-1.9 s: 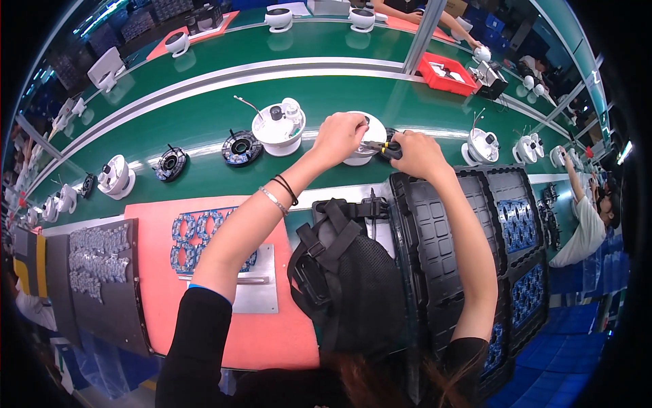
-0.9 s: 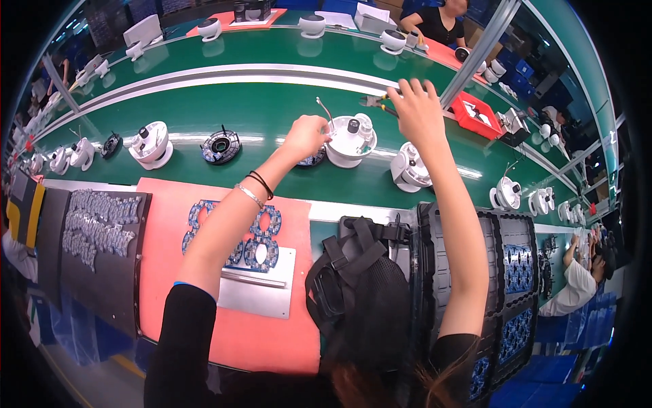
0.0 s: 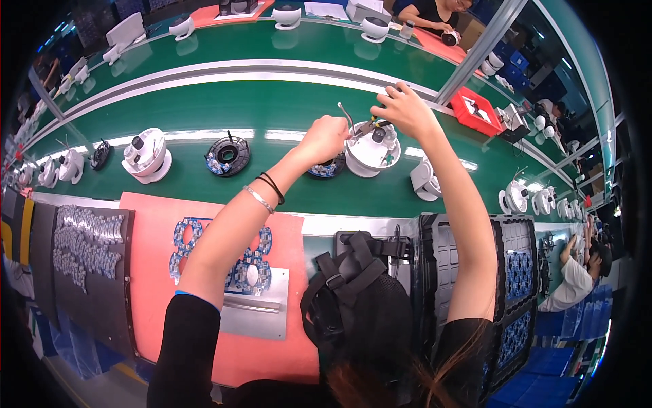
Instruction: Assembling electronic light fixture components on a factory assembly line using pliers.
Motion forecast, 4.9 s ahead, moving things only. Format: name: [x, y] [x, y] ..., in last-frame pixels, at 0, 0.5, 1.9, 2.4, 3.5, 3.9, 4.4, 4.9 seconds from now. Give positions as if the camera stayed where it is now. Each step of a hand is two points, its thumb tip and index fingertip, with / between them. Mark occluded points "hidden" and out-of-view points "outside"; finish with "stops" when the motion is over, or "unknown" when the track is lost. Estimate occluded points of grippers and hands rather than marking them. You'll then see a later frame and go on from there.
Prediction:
black and yellow cutting pliers: [374, 122] [403, 132] [299, 172] [293, 166] [281, 147] [300, 135] [382, 151] [386, 206]
left hand: [347, 132]/[342, 133] [367, 143]/[363, 142] outside/[158, 404] [219, 139]/[221, 127] [252, 138]/[249, 135] [249, 138]/[240, 134] [181, 354]/[185, 347] [349, 193]/[379, 174]
right hand: [389, 112]/[377, 108] [414, 122]/[407, 120] [332, 176]/[310, 162] [314, 168]/[299, 150] [297, 157]/[292, 140] [319, 147]/[312, 130] [351, 183]/[393, 138] [353, 212]/[388, 183]

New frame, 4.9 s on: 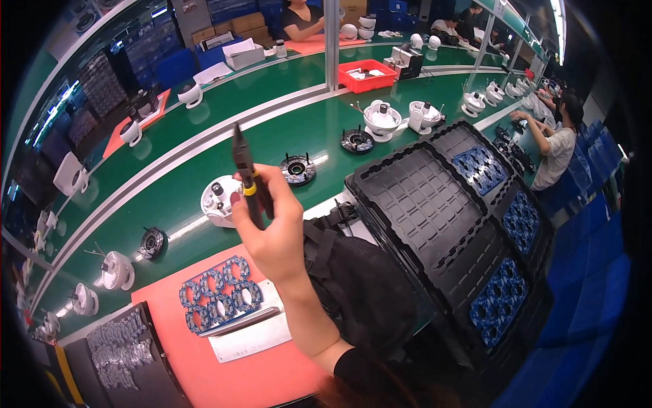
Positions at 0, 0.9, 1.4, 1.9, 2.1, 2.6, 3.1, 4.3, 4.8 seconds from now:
black and yellow cutting pliers: [250, 184] [155, 265] [152, 281] [158, 277] [155, 274] [159, 270] [162, 270] stops
left hand: [247, 193]/[258, 173] [152, 289]/[145, 284] [156, 295]/[150, 291] [152, 293]/[148, 288] [155, 292]/[153, 289] [158, 288]/[152, 284] [159, 288]/[152, 286] [162, 288]/[156, 285] [164, 286]/[158, 282]
right hand: [236, 196]/[242, 173] [160, 281]/[150, 250] [150, 297]/[141, 276] [150, 294]/[143, 273] [153, 291]/[146, 265] [160, 289]/[153, 271] [160, 288]/[153, 272] [166, 288]/[158, 272] [164, 285]/[159, 270]

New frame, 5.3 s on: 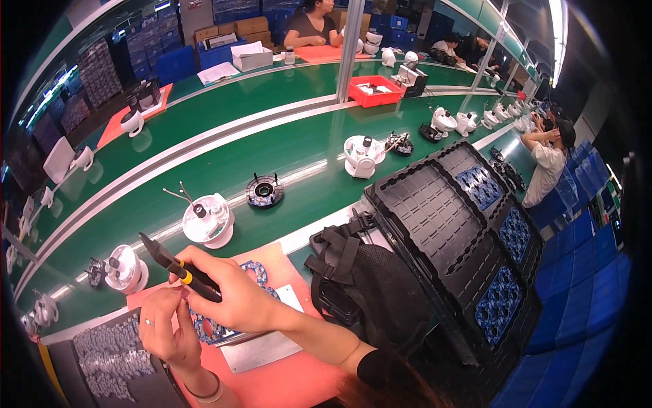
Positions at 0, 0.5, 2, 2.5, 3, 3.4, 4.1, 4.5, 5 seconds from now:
black and yellow cutting pliers: [185, 273] [185, 276] [183, 285] [181, 284] [182, 280] [180, 283] [209, 166] [346, 88] [348, 139]
left hand: [181, 295]/[175, 290] [181, 297]/[176, 294] [181, 298]/[176, 296] [180, 299]/[175, 297] [185, 297]/[181, 295] [183, 299]/[178, 297] [221, 263]/[222, 261] [314, 157]/[306, 148] [322, 161]/[321, 159]
right hand: [182, 293]/[176, 275] [184, 295]/[176, 277] [186, 301]/[173, 275] [187, 302]/[172, 276] [187, 298]/[176, 271] [191, 303]/[178, 272] [228, 199]/[223, 161] [354, 102]/[355, 85] [367, 135]/[354, 127]

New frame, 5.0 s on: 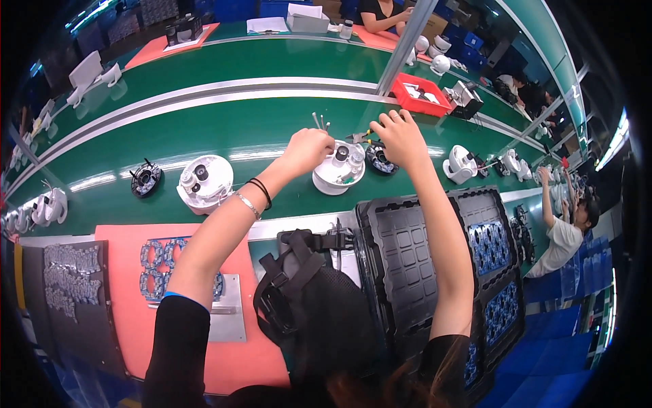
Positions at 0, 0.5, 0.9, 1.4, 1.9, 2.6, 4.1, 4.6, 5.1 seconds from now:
black and yellow cutting pliers: [368, 137] [360, 142] [364, 144] [352, 125] [320, 144] [382, 169] [347, 143] [71, 360] [65, 304]
left hand: [329, 151]/[330, 148] [338, 141]/[337, 142] [345, 132]/[340, 131] [276, 163]/[283, 162] [261, 171]/[260, 168] [324, 169]/[320, 167] outside outside/[174, 406] outside
right hand: [390, 141]/[379, 126] [380, 140]/[365, 132] [376, 139]/[372, 136] [373, 131]/[361, 112] [342, 148]/[331, 133] [395, 175]/[389, 157] [364, 162]/[357, 136] [97, 349]/[73, 338] [84, 311]/[50, 269]

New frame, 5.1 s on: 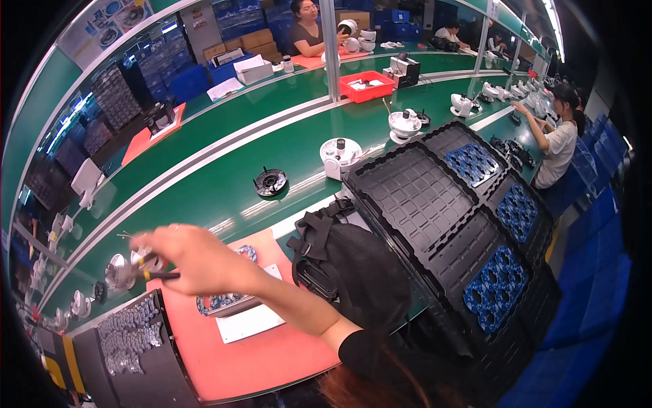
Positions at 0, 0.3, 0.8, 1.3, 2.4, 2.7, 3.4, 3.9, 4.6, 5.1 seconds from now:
black and yellow cutting pliers: [145, 269] [245, 52] [179, 212] [181, 229] [187, 227] [188, 226] [187, 230] [184, 233] [184, 233] [288, 163]
left hand: outside [202, 392]/[200, 390] [171, 244]/[166, 240] [179, 248]/[173, 246] [178, 243]/[177, 239] [179, 243]/[177, 237] [179, 246]/[180, 246] [177, 247]/[176, 250] [176, 247]/[176, 247] [174, 238]/[173, 235]
right hand: [159, 276]/[136, 240] [245, 63]/[257, 55] [187, 228]/[179, 201] [182, 244]/[175, 219] [177, 243]/[174, 220] [178, 243]/[173, 222] [175, 245]/[171, 229] [174, 249]/[171, 232] [174, 249]/[170, 231] [267, 167]/[275, 156]

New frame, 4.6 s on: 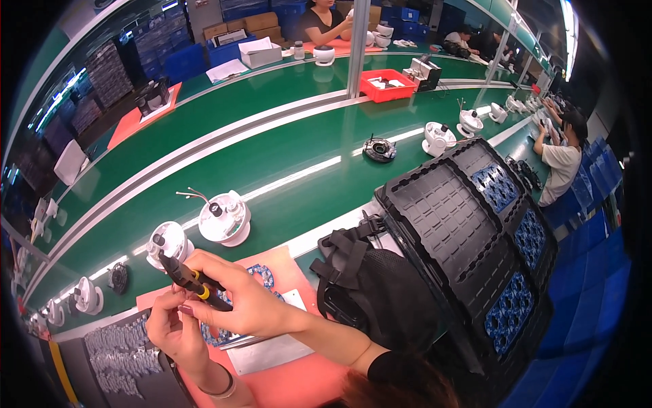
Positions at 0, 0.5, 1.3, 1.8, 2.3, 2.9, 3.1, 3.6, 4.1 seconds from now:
black and yellow cutting pliers: [201, 286] [341, 188] [387, 169] [309, 119] [282, 170] [295, 165] [304, 153] [305, 166] [326, 176]
left hand: [186, 295]/[185, 294] [180, 278]/[177, 275] [252, 221]/[250, 204] [249, 187]/[248, 188] [264, 183]/[265, 182] [275, 175]/[276, 174] [264, 157]/[261, 157] [274, 205]/[270, 202] [278, 189]/[276, 189]
right hand: [189, 310]/[180, 284] [312, 191]/[321, 176] [360, 175]/[364, 155] [314, 131]/[306, 115] [297, 156]/[284, 156] [303, 156]/[301, 157] [314, 144]/[309, 144] [318, 158]/[306, 158] [340, 169]/[329, 168]

